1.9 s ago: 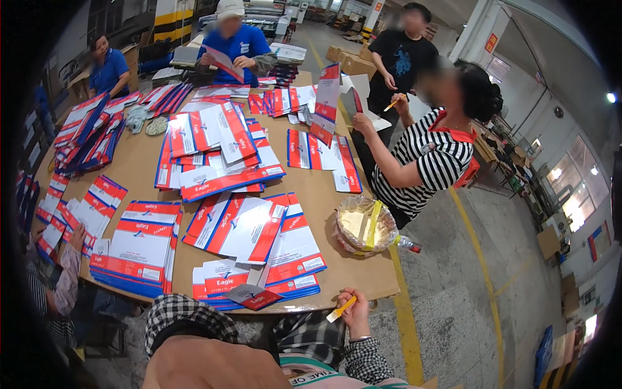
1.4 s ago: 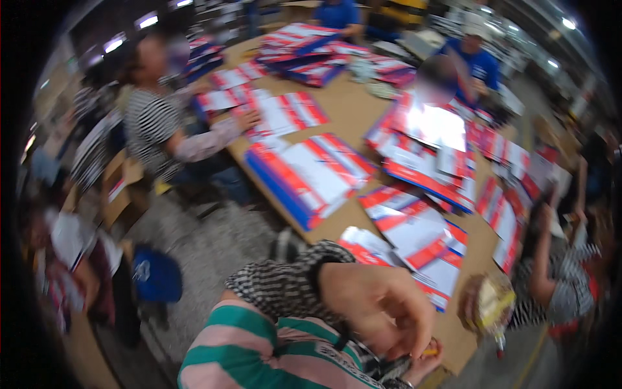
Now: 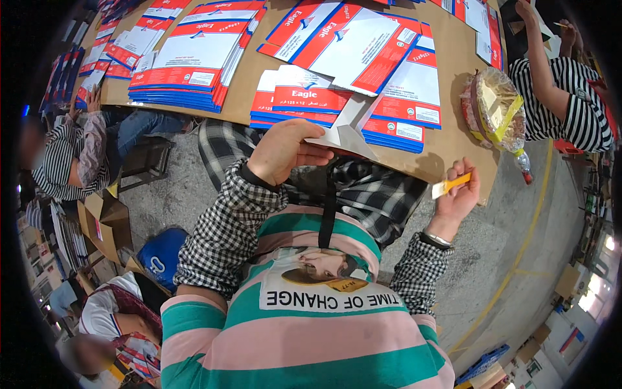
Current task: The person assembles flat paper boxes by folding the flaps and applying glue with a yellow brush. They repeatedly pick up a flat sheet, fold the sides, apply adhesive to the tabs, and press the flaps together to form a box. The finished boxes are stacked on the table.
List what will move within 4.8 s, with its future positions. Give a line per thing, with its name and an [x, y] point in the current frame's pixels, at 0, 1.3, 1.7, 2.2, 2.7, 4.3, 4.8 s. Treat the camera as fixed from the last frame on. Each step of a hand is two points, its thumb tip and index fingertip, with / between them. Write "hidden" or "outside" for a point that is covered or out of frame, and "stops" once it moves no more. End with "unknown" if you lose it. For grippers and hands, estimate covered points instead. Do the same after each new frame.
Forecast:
yellow glue brush: [453, 184] [428, 95] [448, 120] [454, 132] [503, 165] [499, 92] [500, 92]
red, white and blue flat box: [352, 53] [370, 65] [350, 56] [356, 54] [362, 54] [340, 35] [337, 34]
left hand: [318, 126]/[325, 132] [348, 31]/[350, 24] [323, 72]/[309, 79] [312, 92]/[327, 114] [326, 151]/[334, 148] [309, 118]/[312, 116] [306, 118]/[310, 112]
right hand: [477, 171]/[466, 158] [397, 92]/[409, 79] [422, 112]/[427, 106] [432, 130]/[434, 116] [507, 162]/[494, 136] [499, 91]/[499, 90] [504, 87]/[504, 89]

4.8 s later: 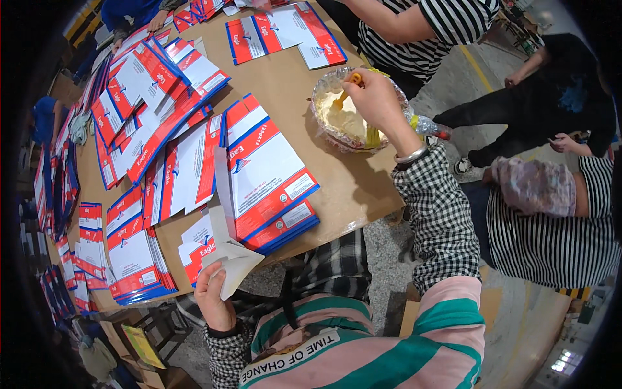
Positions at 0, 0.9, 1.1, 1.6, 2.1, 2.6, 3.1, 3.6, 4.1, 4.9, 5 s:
yellow glue brush: [348, 90] [354, 100] [354, 99] [319, 185] [271, 236] [278, 250] [294, 264] [281, 275] [278, 282] [268, 283] [275, 286]
red, white and blue flat box: [196, 175] [198, 182] [197, 182] [187, 198] [184, 197] [188, 191] [196, 190] [230, 222] [229, 218] [204, 199] [204, 199]
left hand: [219, 273]/[220, 264] [219, 267]/[224, 260] [224, 269]/[228, 261] [238, 269]/[240, 261] [230, 262]/[237, 257] [225, 261]/[230, 251] [236, 267]/[239, 256] [246, 264]/[248, 253] stops
right hand: [346, 83]/[350, 83] [356, 91]/[355, 94] [359, 88]/[357, 89] [361, 157]/[340, 160] [298, 206]/[282, 210] [303, 223]/[288, 228] [311, 247]/[303, 248] [284, 266]/[280, 262] [276, 277]/[274, 272] [268, 280]/[266, 278] [273, 282]/[272, 279]

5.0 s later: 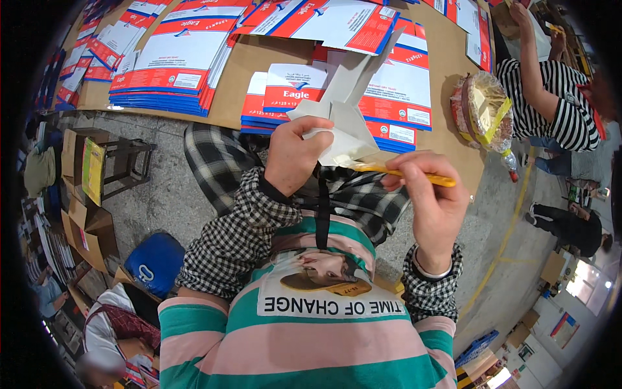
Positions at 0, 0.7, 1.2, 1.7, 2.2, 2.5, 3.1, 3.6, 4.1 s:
yellow glue brush: [400, 172] [409, 160] [418, 160] [426, 163] [418, 162] [422, 161] [425, 157] [419, 155] [406, 160]
red, white and blue flat box: [345, 49] [347, 58] [349, 64] [349, 68] stops
right hand: [406, 167]/[403, 164] [421, 157]/[417, 152] [424, 153]/[419, 150] [431, 155]/[424, 153] [431, 151]/[424, 150] [434, 151]/[427, 153] [434, 144]/[427, 147] [430, 141]/[423, 144] [412, 152]/[407, 151]

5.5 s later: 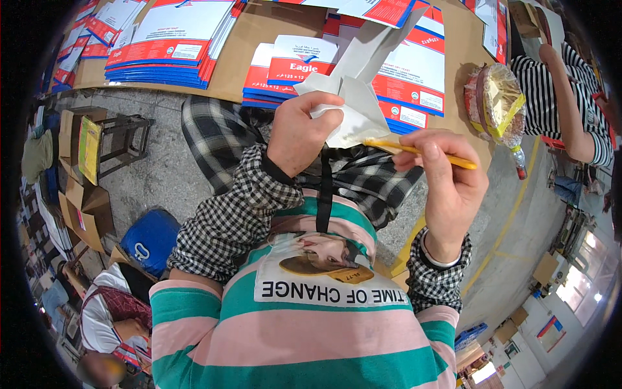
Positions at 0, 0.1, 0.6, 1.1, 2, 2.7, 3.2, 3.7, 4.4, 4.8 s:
yellow glue brush: [416, 152] [408, 151] [417, 142] [435, 145] [439, 144] [420, 149] [436, 146] [453, 151] [536, 165] [543, 133]
red, white and blue flat box: [367, 47] [368, 47] [366, 44] [366, 30] [368, 24] [367, 30] [366, 23] [360, 11] [366, 26] [349, 44]
left hand: [336, 116]/[341, 106] [337, 115]/[340, 107] [336, 115]/[340, 107] [336, 115]/[338, 106] [333, 115]/[337, 105] [335, 116]/[337, 107] [334, 116]/[337, 106] [330, 111]/[332, 106] [284, 106]/[293, 121] [239, 84]/[264, 112]
right hand: [423, 148]/[418, 141] [416, 147]/[411, 141] [428, 137]/[424, 134] [442, 137]/[436, 133] [452, 135]/[444, 134] [433, 140]/[427, 139] [455, 137]/[444, 137] [479, 148]/[466, 146] [545, 179]/[542, 168] [541, 111]/[537, 98]

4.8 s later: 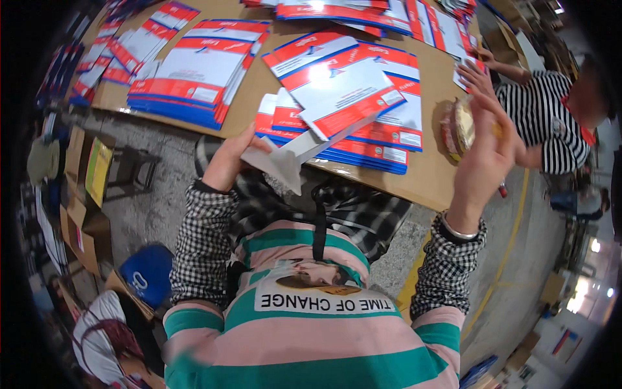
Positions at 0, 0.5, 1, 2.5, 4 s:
yellow glue brush: [496, 129] [406, 69] [349, 46] [405, 43] [399, 101]
red, white and blue flat box: [335, 92] [342, 75] [320, 76] [334, 86] [331, 100]
left hand: [249, 125]/[268, 151] [263, 133]/[279, 132] [315, 176]/[256, 130] [299, 154]/[278, 107] [290, 160]/[281, 116]
right hand: [489, 111]/[484, 102] [318, 126]/[312, 97] [340, 99]/[340, 78] [363, 69]/[377, 54] [353, 137]/[371, 99]

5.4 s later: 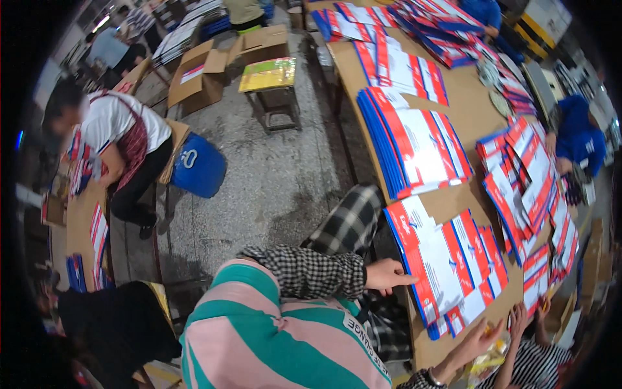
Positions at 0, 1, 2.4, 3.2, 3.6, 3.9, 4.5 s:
yellow glue brush: [489, 334] [500, 378] hidden [492, 355] [484, 364] [470, 374] [469, 375]
red, white and blue flat box: [442, 265] [415, 91] [420, 140] [423, 144] [431, 145] stops
red, white and blue flat box: [483, 282] [483, 282] [483, 282] [483, 282] [470, 285] [467, 284] [474, 282]
left hand: [413, 280]/[399, 277] [358, 87]/[364, 94] [384, 131]/[378, 121] [404, 127]/[395, 124] [430, 256]/[446, 238] [430, 252]/[447, 235] [437, 248]/[444, 242]
right hand: [487, 322]/[502, 320] [508, 362]/[513, 356] [518, 341]/[523, 335] [482, 341]/[504, 342] [484, 369]/[494, 356] [472, 382]/[481, 371] [472, 385]/[480, 372]

